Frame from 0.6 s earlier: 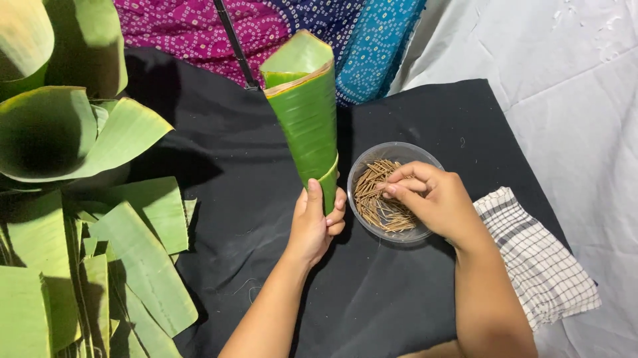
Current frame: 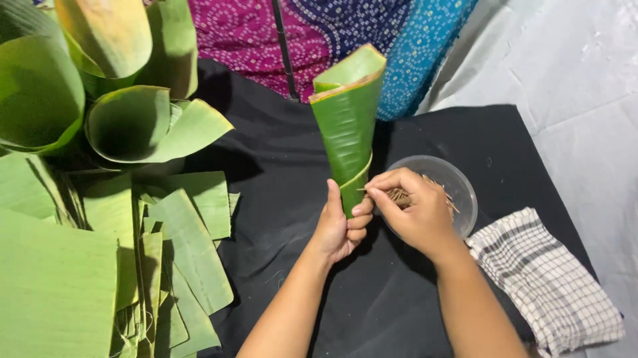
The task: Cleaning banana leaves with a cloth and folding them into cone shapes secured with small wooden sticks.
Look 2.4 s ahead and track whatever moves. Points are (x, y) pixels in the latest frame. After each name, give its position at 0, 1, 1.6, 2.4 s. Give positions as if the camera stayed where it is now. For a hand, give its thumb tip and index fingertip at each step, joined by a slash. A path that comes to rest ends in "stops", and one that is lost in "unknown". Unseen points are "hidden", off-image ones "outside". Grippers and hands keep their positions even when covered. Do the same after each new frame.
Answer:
rolled banana leaf cone: (349, 129) (355, 129) (361, 132) (364, 133)
left hand: (323, 174)/(366, 194) (336, 181)/(369, 187) (344, 179)/(377, 193) (341, 177)/(378, 197)

